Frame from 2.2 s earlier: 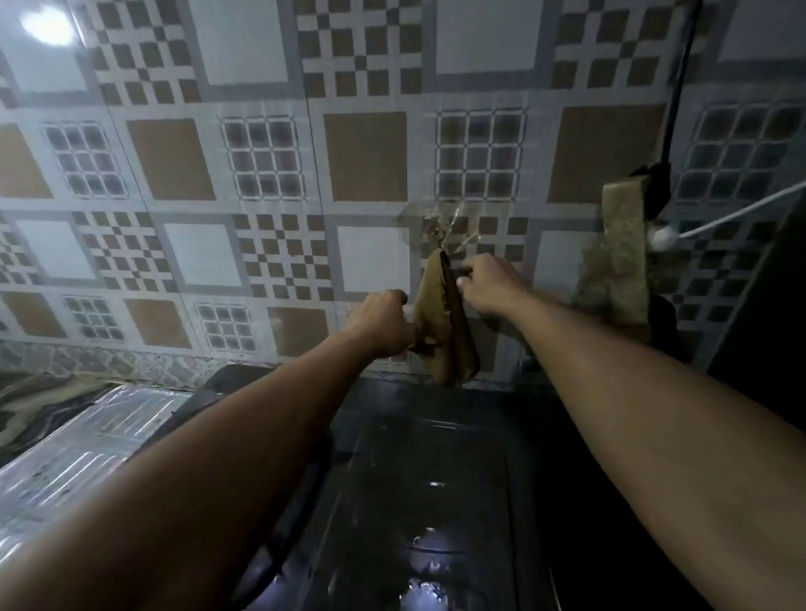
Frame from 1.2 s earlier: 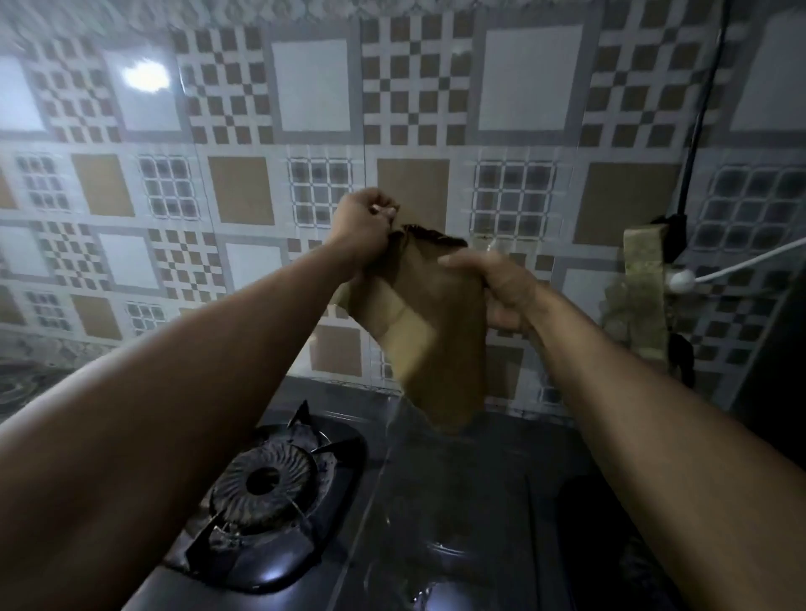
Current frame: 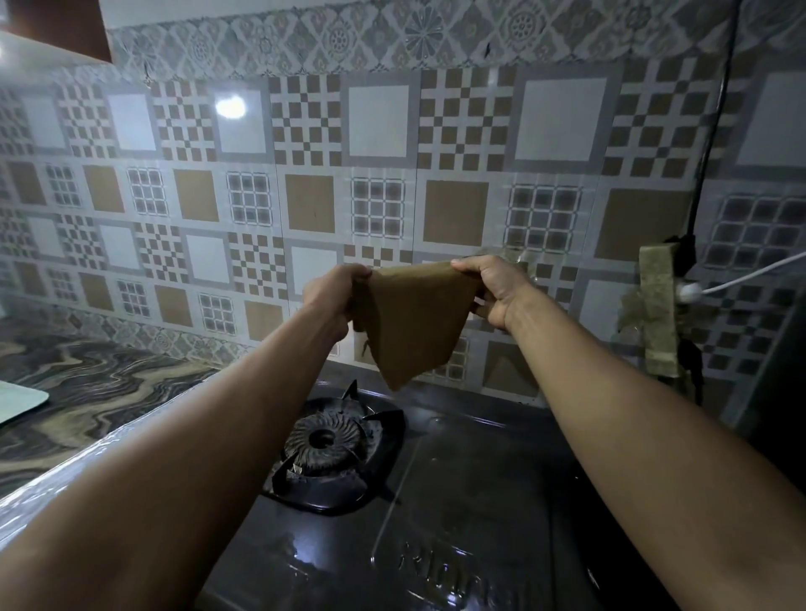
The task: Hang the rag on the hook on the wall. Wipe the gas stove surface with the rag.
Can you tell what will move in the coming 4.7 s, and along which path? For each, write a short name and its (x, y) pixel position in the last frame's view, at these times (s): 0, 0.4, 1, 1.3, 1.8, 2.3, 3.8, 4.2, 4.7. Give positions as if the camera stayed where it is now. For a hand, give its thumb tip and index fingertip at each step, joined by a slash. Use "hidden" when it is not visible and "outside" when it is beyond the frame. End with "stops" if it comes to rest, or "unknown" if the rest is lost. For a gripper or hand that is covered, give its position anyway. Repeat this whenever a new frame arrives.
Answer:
brown rag: (413, 315) (404, 325) (402, 320) (400, 316) (399, 320) (412, 319) (439, 411) (428, 407) (377, 387)
left hand: (372, 272)/(366, 280) (356, 260)/(342, 259) (352, 253)/(365, 238) (351, 248)/(370, 225) (349, 274)/(354, 265) (360, 269)/(359, 276) (332, 379)/(329, 381) (318, 392)/(297, 369) (306, 382)/(276, 378)
right hand: (449, 268)/(455, 267) (458, 272)/(457, 264) (478, 283)/(467, 294) (452, 295)/(456, 303) (467, 280)/(468, 270) (469, 265)/(467, 283) (425, 375)/(427, 381) (414, 398)/(416, 376) (364, 379)/(358, 365)

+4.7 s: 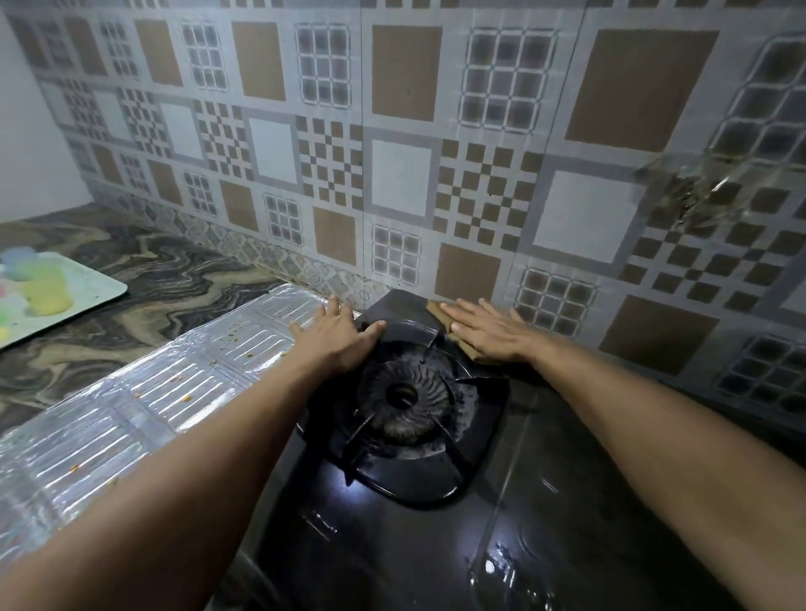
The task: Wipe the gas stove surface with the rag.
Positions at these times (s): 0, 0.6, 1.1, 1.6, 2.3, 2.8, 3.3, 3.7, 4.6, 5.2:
brown rag: (465, 334) (407, 311) (386, 315) (430, 316) (530, 374) (520, 371) (521, 376) (532, 393) (487, 565) outside
left hand: (383, 320)/(346, 307) (380, 318)/(334, 292) (377, 319)/(326, 292) (384, 321)/(329, 301) (379, 323)/(349, 337) (376, 322)/(343, 337) (379, 324)/(332, 326) (403, 335)/(373, 307) (435, 407)/(442, 391) (404, 382)/(413, 356)
right hand: (451, 323)/(443, 303) (388, 305)/(373, 294) (376, 316)/(360, 302) (427, 324)/(413, 308) (511, 372)/(504, 341) (508, 365)/(499, 336) (513, 370)/(508, 341) (519, 385)/(516, 354) (450, 547)/(481, 482) outside/(411, 517)

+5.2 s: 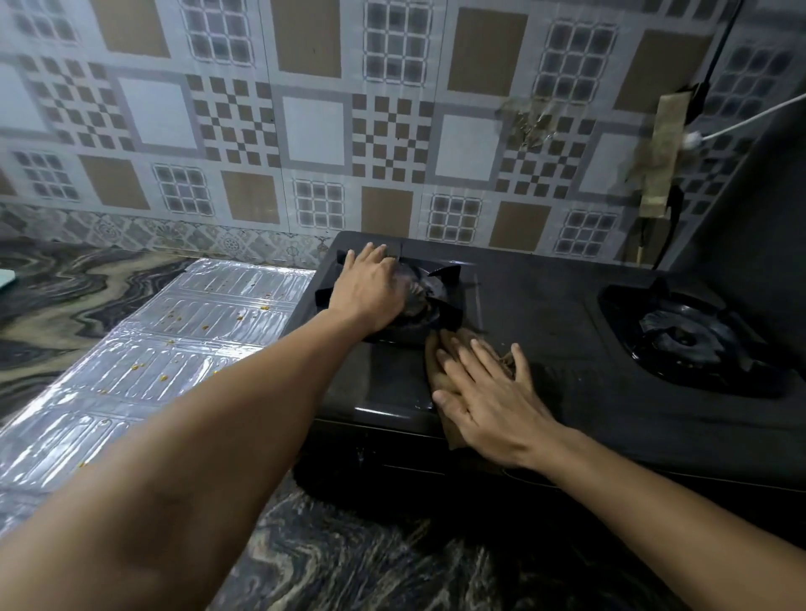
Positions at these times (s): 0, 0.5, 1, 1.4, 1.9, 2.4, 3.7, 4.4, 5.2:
brown rag: (461, 382) (344, 370) (314, 378) (282, 349) (298, 313) (324, 266) (486, 301) (550, 318) (493, 269)
left hand: (403, 273)/(395, 261) (266, 304)/(271, 317) (227, 381)/(252, 370) (224, 401)/(252, 379) (254, 341)/(263, 349) (303, 265)/(300, 300) (368, 248)/(341, 235) (468, 283)/(451, 261) (474, 270)/(455, 244)
right hand: (439, 388)/(440, 344) (315, 393)/(320, 343) (294, 400)/(287, 348) (256, 342)/(280, 319) (296, 293)/(293, 294) (313, 259)/(325, 260) (482, 299)/(469, 280) (537, 314)/(545, 294) (490, 261)/(484, 247)

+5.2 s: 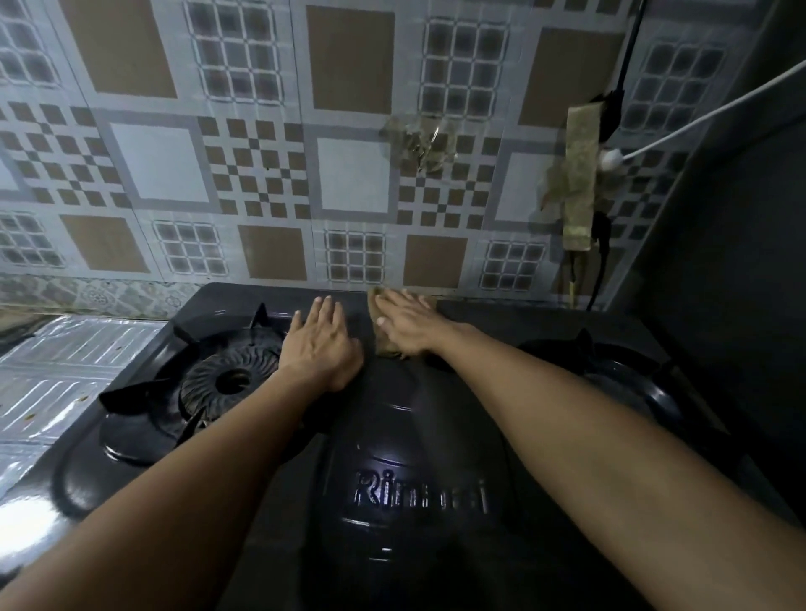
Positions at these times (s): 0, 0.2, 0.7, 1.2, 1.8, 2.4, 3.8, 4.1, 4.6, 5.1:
brown rag: (390, 324) (419, 319) (385, 319) (433, 311) (534, 314) (620, 328) (783, 509) (748, 495) (768, 529) (751, 524)
left hand: (354, 333)/(337, 297) (350, 334)/(332, 301) (351, 343)/(334, 299) (354, 336)/(327, 293) (529, 327)/(496, 305) (596, 351)/(583, 312) (593, 337)/(557, 293) (637, 374)/(601, 330) (630, 402)/(601, 348) (618, 388)/(593, 354)
right hand: (382, 317)/(382, 296) (412, 312)/(415, 291) (372, 302)/(383, 292) (415, 298)/(422, 291) (533, 326)/(514, 303) (616, 337)/(621, 329) outside (773, 518)/(753, 478) (777, 563)/(766, 507) (748, 532)/(768, 506)

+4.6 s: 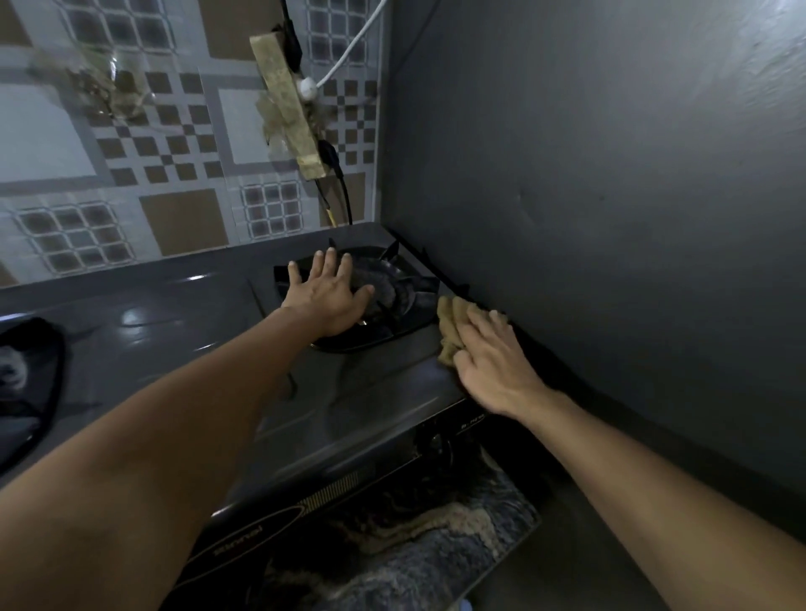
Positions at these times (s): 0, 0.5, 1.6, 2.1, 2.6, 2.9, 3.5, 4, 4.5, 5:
brown rag: (457, 329) (452, 331) (261, 394) (222, 306) (117, 372) (209, 356) (198, 291) (227, 302) (222, 303) (211, 297)
left hand: (370, 283)/(346, 251) (359, 276)/(343, 259) (162, 277)/(140, 259) (69, 316)/(37, 302) (41, 324)/(33, 307) (42, 326)/(30, 307) (36, 326)/(28, 305) (40, 328)/(29, 305) stops
right hand: (460, 344)/(458, 317) (446, 335)/(461, 317) (233, 434)/(248, 369) (186, 315)/(206, 285) (74, 416)/(66, 368) (178, 376)/(184, 334) (215, 245)/(224, 230) (213, 271)/(234, 265) (216, 237)/(218, 234) (157, 233)/(175, 226)

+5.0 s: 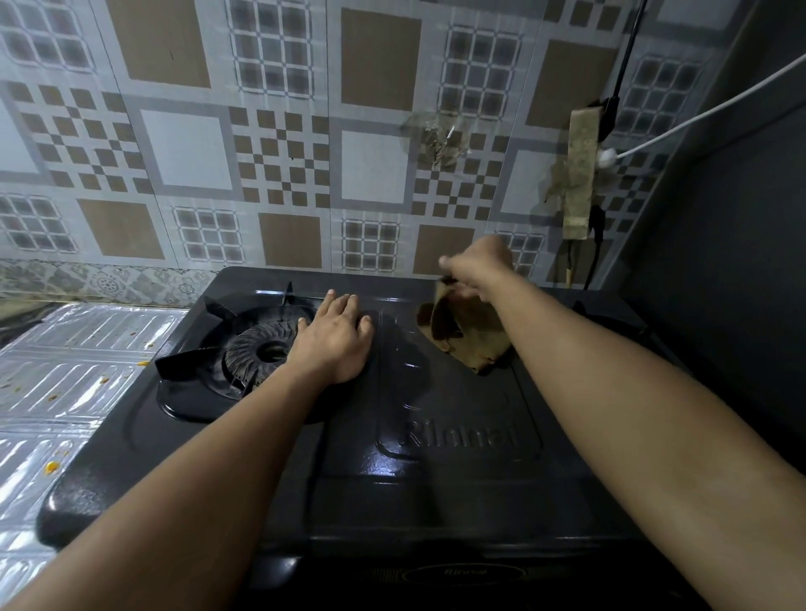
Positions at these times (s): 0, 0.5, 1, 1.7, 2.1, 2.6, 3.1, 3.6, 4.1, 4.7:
brown rag: (466, 325) (443, 327) (411, 393) (472, 452) (412, 506) (618, 511) (733, 499) (686, 506) (553, 509) (366, 511)
left hand: (366, 315)/(354, 294) (365, 316)/(353, 293) (360, 312)/(352, 293) (360, 313)/(352, 301) (362, 317)/(351, 298) (459, 333)/(449, 288) (569, 402)/(551, 369) (504, 432)/(478, 406) (437, 439)/(418, 422) (18, 531)/(44, 525)
right hand: (448, 262)/(460, 258) (432, 308)/(427, 288) (381, 372)/(376, 333) (447, 430)/(451, 380) (372, 516)/(387, 445) (603, 505)/(601, 454) (740, 463)/(739, 429) (697, 486)/(691, 440) (518, 486)/(501, 440) (297, 553)/(282, 466)

